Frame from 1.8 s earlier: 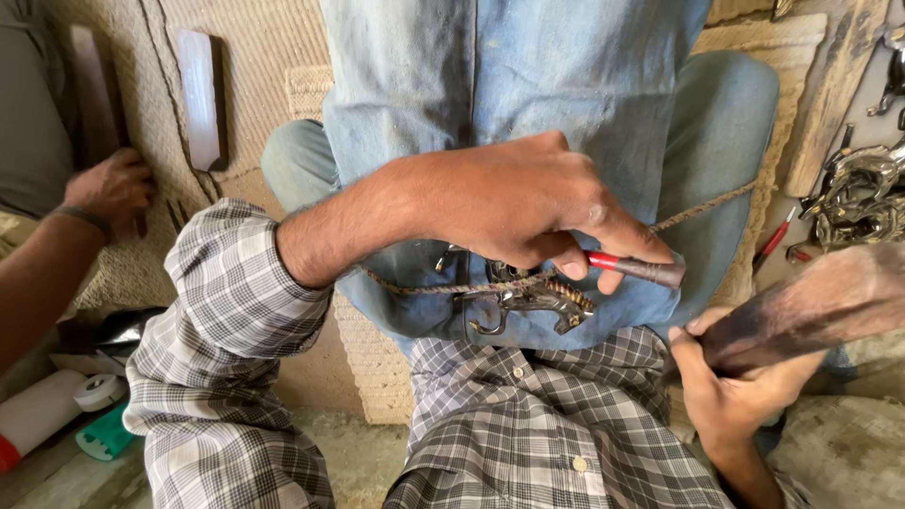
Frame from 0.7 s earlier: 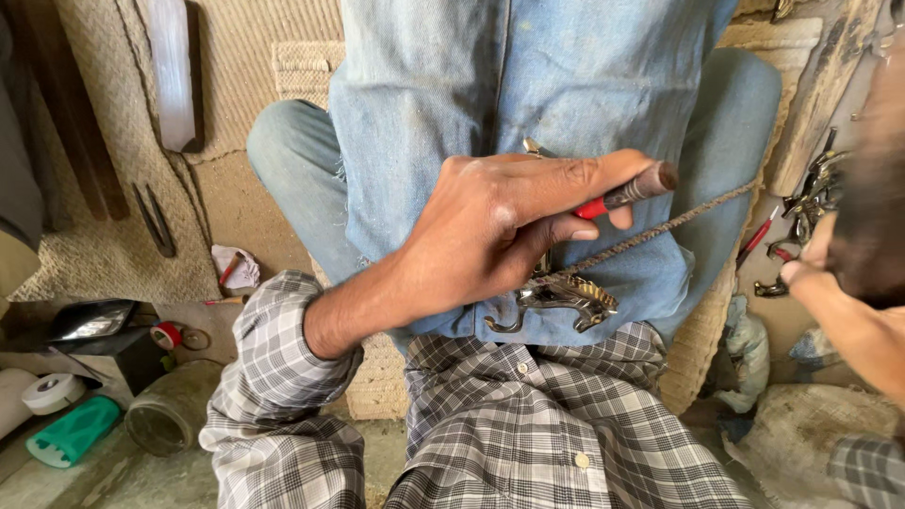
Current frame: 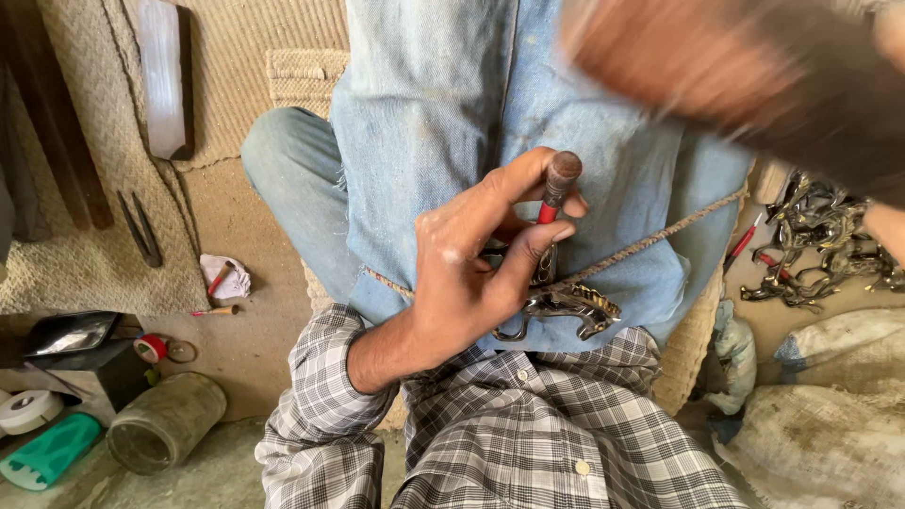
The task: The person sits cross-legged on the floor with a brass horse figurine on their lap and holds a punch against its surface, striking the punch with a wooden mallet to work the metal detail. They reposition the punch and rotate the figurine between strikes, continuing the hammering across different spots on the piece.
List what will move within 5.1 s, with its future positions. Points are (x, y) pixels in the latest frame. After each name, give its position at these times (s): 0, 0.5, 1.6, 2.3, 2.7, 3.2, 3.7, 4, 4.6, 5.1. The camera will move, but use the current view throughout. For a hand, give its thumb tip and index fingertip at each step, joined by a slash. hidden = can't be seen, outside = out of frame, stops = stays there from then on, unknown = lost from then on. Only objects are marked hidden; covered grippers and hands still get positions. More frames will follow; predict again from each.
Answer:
metal punch with red band: (552, 202) (563, 203) (635, 313) (609, 335) (608, 328) (616, 308) (615, 277) (599, 248) (535, 205) (520, 205)
dark wooden mallet: (771, 92) (794, 141) (772, 378) (740, 438) (733, 405) (788, 401) (826, 311) (851, 327) (807, 107) (828, 75)
left hand: (557, 219)/(555, 151) (577, 222)/(572, 156) (594, 312)/(690, 329) (570, 333)/(659, 387) (569, 320)/(654, 373) (591, 311)/(678, 329) (541, 251)/(668, 266) (555, 243)/(629, 221) (547, 227)/(542, 160) (538, 229)/(519, 162)
right hand: (784, 200)/(799, 147) (792, 230)/(820, 163) (703, 341)/(747, 345) (692, 352)/(727, 367) (718, 351)/(739, 366) (727, 335)/(794, 373) (744, 333)/(820, 324) (774, 326)/(803, 330) (803, 232)/(820, 206) (795, 214)/(805, 181)

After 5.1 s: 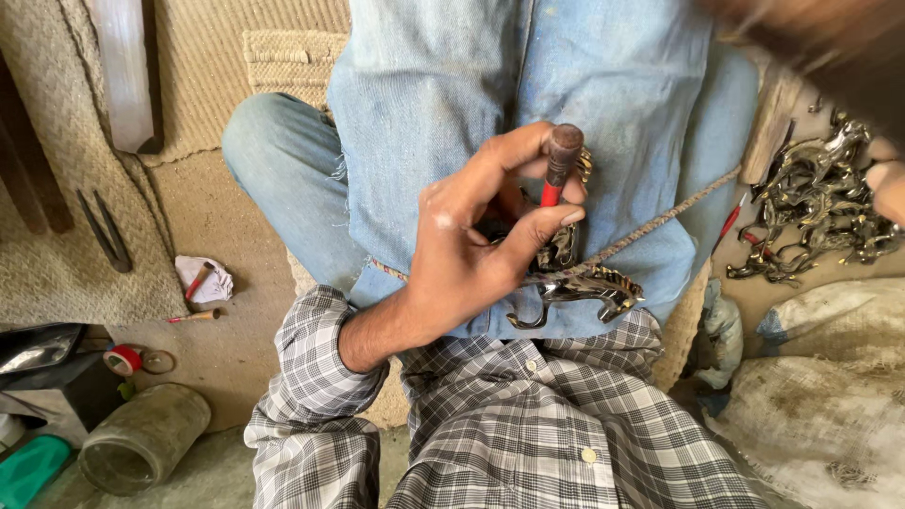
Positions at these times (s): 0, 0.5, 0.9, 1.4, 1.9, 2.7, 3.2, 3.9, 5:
metal punch with red band: (554, 184) (650, 227) (666, 250) (667, 259) (657, 269) (638, 292) (642, 290) (634, 211) (670, 254)
dark wooden mallet: (834, 49) (838, 202) (834, 346) (832, 327) (797, 298) (777, 334) (780, 340) (817, 305) (766, 240)
left hand: (572, 209)/(554, 137) (639, 236)/(696, 186) (603, 239)/(721, 235) (633, 263)/(738, 239) (603, 257)/(709, 251) (608, 286)/(702, 296) (611, 260)/(703, 273) (618, 224)/(658, 163) (614, 255)/(726, 222)
right hand: (801, 189)/(811, 155) (772, 275)/(794, 263) (787, 322)/(812, 331) (744, 307)/(841, 287) (743, 312)/(784, 309) (784, 309)/(798, 329) (743, 315)/(818, 328) (746, 295)/(779, 284) (759, 306)/(776, 305)

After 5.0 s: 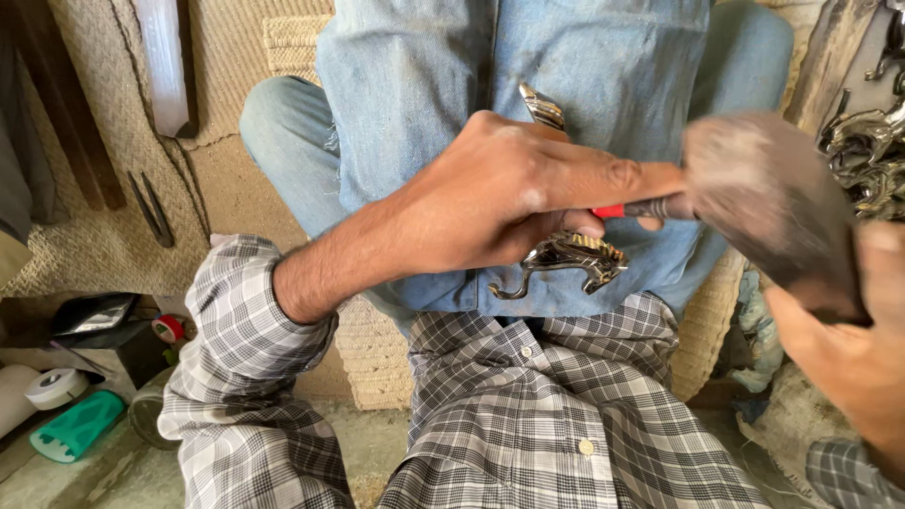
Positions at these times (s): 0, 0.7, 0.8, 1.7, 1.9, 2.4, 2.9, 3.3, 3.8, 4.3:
metal punch with red band: (628, 209) (611, 277) (607, 281) (610, 182) (610, 189) (612, 188) (583, 174) (543, 185) (516, 193) (601, 180)
dark wooden mallet: (785, 215) (782, 362) (848, 404) (844, 227) (869, 312) (847, 163) (790, 147) (801, 100) (699, 139) (815, 173)
left hand: (578, 215)/(678, 169) (561, 262)/(670, 275) (582, 277)/(676, 282) (591, 208)/(651, 151) (572, 202)/(644, 154) (578, 207)/(640, 154) (534, 195)/(583, 141) (541, 193)/(545, 155) (533, 194)/(514, 160) (580, 198)/(628, 135)
right hand: (774, 288)/(793, 287) (778, 333)/(807, 338) (774, 326)/(791, 331) (776, 284)/(863, 252) (820, 295)/(843, 300) (803, 271)/(803, 258) (819, 233)/(832, 219) (825, 216)/(845, 192) (809, 202)/(839, 163) (778, 247)/(849, 188)

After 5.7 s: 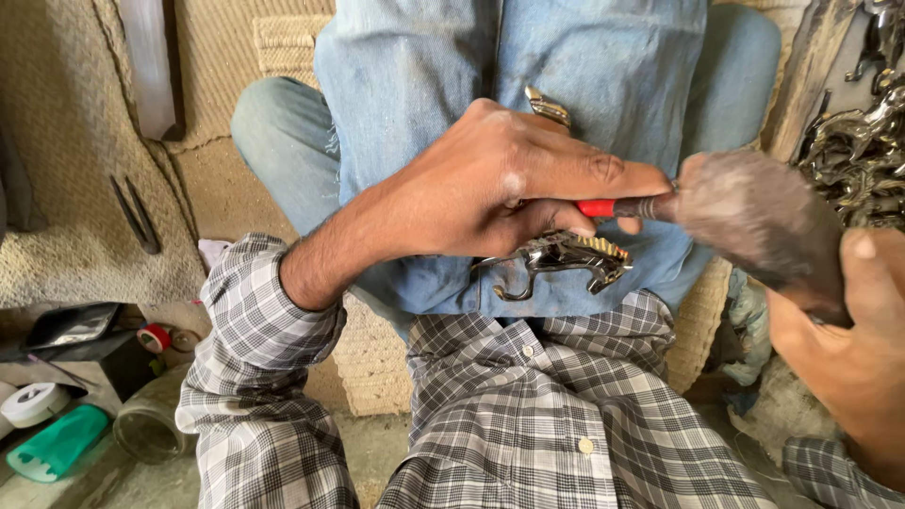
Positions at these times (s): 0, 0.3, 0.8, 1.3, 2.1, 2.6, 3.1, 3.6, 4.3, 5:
metal punch with red band: (617, 208) (619, 204) (612, 209) (428, 219) (479, 198) (580, 171) (593, 185) (591, 192) (530, 165) (525, 183)
dark wooden mallet: (771, 233) (860, 224) (841, 311) (794, 143) (639, 131) (823, 238) (868, 296) (892, 320) (814, 227) (724, 119)
thin twisted rope: (597, 222) (597, 222) (597, 222) (597, 222) (565, 199) (613, 179) stops
left hand: (584, 209)/(655, 175) (563, 203)/(660, 169) (551, 206)/(649, 175) (419, 221)/(435, 189) (452, 215)/(468, 182) (575, 199)/(586, 136) (578, 203)/(620, 137) (568, 208)/(612, 146) (540, 194)/(526, 114) (540, 194)/(532, 123)
right hand: (771, 284)/(810, 265) (797, 271)/(816, 277) (837, 287)/(844, 301) (689, 229)/(735, 188) (652, 210)/(699, 148) (722, 239)/(791, 204) (803, 290)/(874, 256) outside/(903, 300) (858, 181)/(850, 142) (851, 153)/(800, 90)

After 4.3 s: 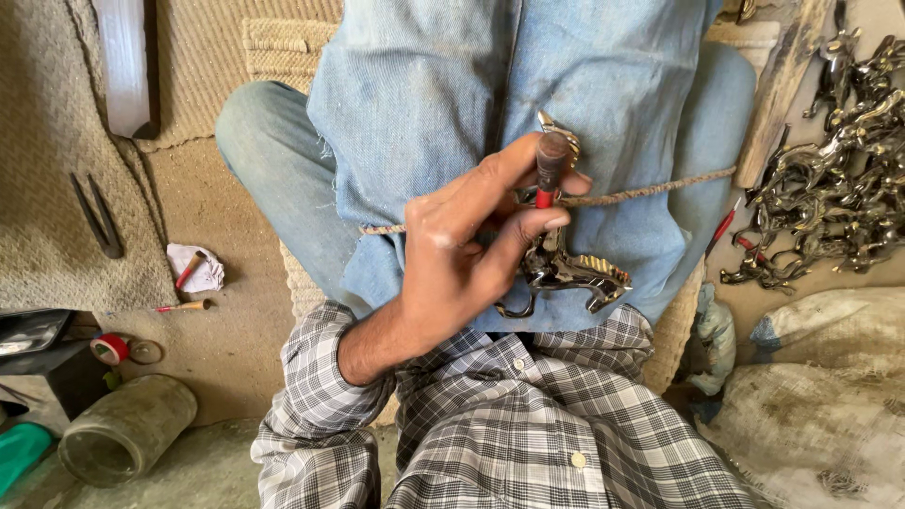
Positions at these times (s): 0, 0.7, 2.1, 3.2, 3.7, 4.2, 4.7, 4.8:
metal punch with red band: (546, 188) (542, 206) (630, 218) (642, 261) (633, 312) (620, 326) outside (746, 470)
dark wooden mallet: (789, 253) (714, 150) (862, 170) (831, 290) (790, 391) (716, 365) (784, 326) (788, 324)
left hand: (553, 216)/(545, 139) (555, 217)/(553, 149) (607, 234)/(661, 182) (560, 263)/(675, 226) (585, 298)/(680, 310) (586, 302)/(665, 348) (740, 485)/outside (790, 508)/outside
right hand: (826, 211)/(820, 177) (826, 187)/(787, 130) (788, 253)/(809, 262) (739, 319)/(813, 300) (725, 324)/(762, 323) (713, 345)/(767, 363) (711, 306)/(842, 309) (712, 304)/(834, 306)

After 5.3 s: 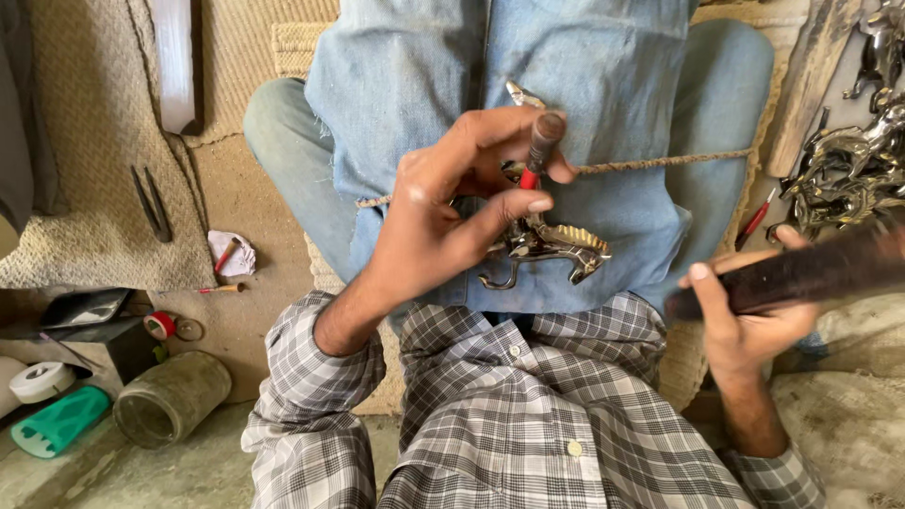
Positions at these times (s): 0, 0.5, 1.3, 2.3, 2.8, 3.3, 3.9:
metal punch with red band: (533, 168) (581, 205) (552, 195) (515, 190) (549, 196) (574, 212) (600, 255)
dark wooden mallet: (803, 276) (851, 305) (858, 155) (725, 118) (738, 144) (776, 217) (839, 336)
left hand: (549, 196)/(551, 125) (554, 222)/(602, 163) (540, 217)/(561, 163) (527, 199)/(514, 151) (544, 209)/(561, 160) (553, 225)/(588, 175) (524, 234)/(626, 228)
right hand: (703, 265)/(773, 243) (795, 304)/(816, 300) (817, 263)/(834, 265) (801, 218)/(814, 207) (802, 230)/(814, 214) (804, 280)/(816, 261) (765, 320)/(815, 289)

